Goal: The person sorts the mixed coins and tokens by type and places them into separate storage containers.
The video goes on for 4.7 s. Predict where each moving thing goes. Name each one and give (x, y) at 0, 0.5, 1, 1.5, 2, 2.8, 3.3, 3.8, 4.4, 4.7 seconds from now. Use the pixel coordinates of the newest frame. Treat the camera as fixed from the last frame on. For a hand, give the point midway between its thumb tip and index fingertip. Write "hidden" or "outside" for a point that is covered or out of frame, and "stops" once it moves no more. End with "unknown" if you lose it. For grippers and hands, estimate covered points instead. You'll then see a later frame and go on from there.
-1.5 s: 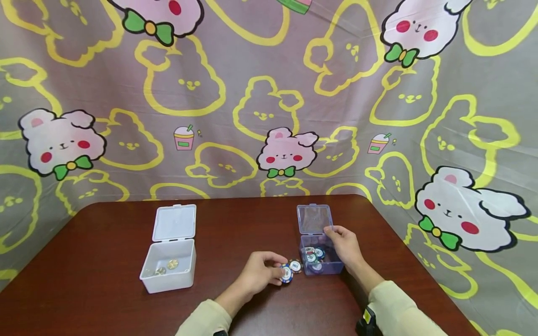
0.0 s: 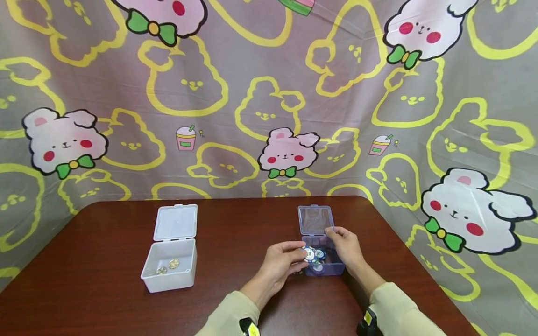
left hand: (306, 249) (312, 245) (305, 245) (296, 251) (298, 264) (298, 268) stops

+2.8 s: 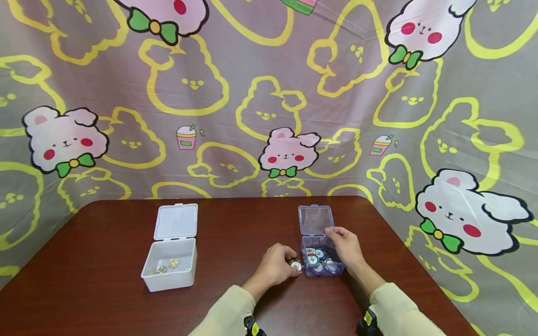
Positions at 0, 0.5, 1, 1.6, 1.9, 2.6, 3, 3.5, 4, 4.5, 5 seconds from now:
black and gold poker chip: (296, 266) (295, 267) (295, 268) (294, 273) (293, 271) (302, 264) (306, 258) (309, 253) (313, 251) hidden hidden
left hand: (298, 268) (298, 269) (296, 271) (294, 272) (295, 270) (301, 262) (304, 254) (307, 249) (308, 249) (309, 249) (295, 251)

